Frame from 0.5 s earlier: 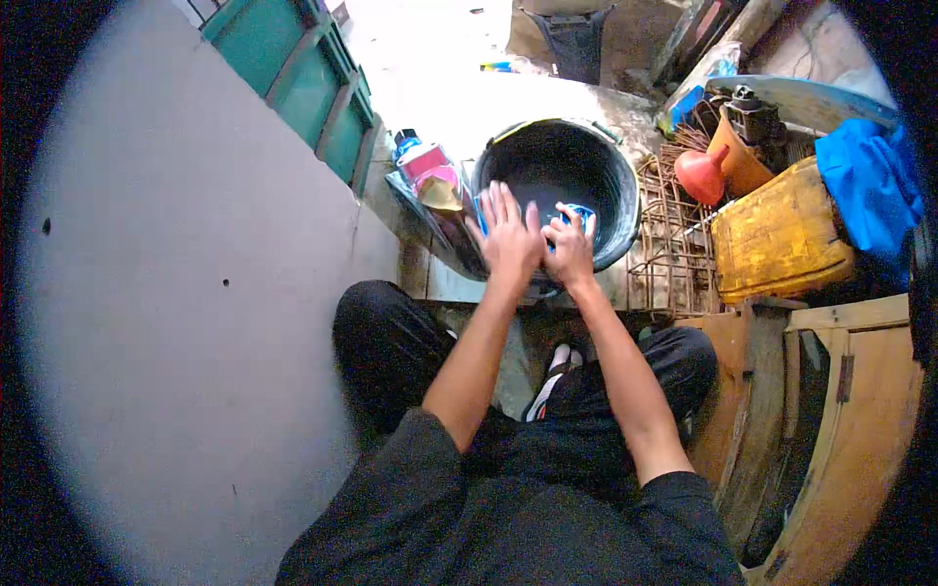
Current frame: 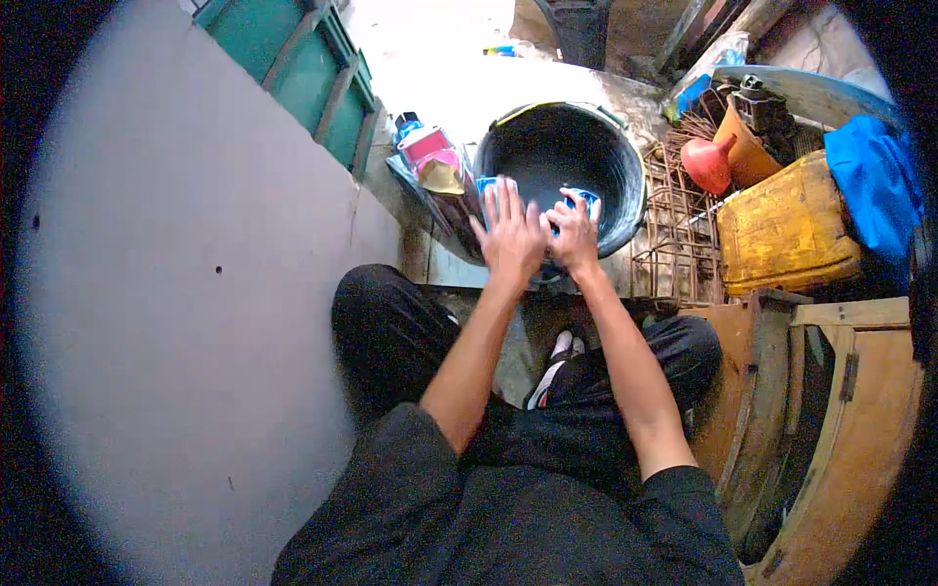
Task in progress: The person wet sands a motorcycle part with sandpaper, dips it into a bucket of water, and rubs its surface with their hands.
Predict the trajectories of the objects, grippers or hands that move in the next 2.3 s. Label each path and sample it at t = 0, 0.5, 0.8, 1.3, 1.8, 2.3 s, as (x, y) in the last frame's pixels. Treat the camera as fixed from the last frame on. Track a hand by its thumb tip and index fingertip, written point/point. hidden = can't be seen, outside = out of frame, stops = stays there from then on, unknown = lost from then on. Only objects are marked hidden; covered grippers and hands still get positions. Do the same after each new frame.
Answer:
left hand: (532, 210)/(508, 186) (533, 227)/(509, 199) (521, 189)/(495, 167) stops

